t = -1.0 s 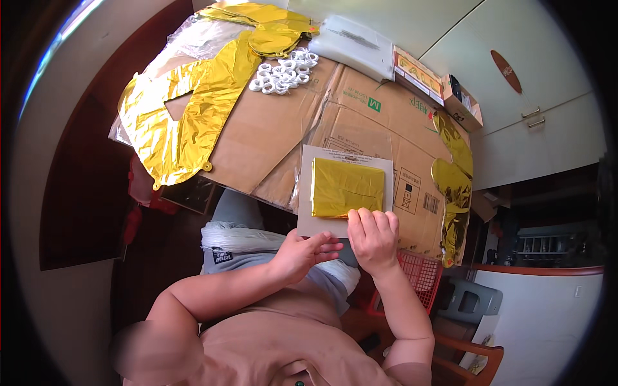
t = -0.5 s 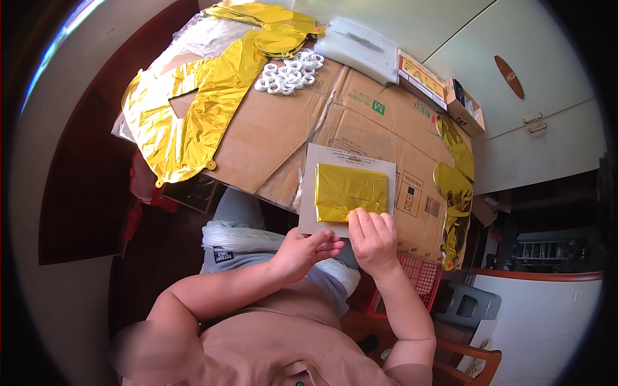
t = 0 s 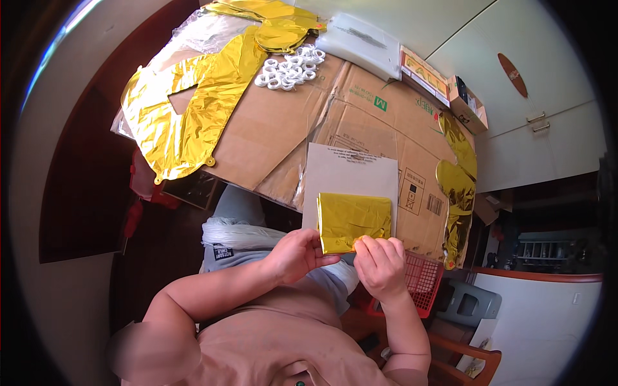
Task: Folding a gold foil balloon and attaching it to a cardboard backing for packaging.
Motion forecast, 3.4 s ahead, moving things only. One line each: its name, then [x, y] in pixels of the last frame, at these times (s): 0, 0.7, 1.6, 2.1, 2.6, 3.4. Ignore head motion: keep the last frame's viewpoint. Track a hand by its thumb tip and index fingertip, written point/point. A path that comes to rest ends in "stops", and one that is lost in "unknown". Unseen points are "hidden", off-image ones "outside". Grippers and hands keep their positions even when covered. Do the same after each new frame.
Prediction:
folded gold foil balloon: [354, 222] [362, 202] [369, 202] [412, 183] [408, 192] [353, 222]
grey cardboard backing sheet: [351, 190] [354, 185] [356, 179] [357, 173] stops
left hand: [320, 234]/[339, 233] [312, 225]/[334, 234] [316, 211]/[320, 201] [334, 232]/[340, 213] [349, 221]/[355, 206] [335, 231]/[346, 220]
right hand: [362, 253]/[359, 240] [375, 226]/[375, 216] [394, 214]/[397, 207] [431, 196]/[426, 192] [421, 211]/[419, 207] [355, 248]/[358, 241]

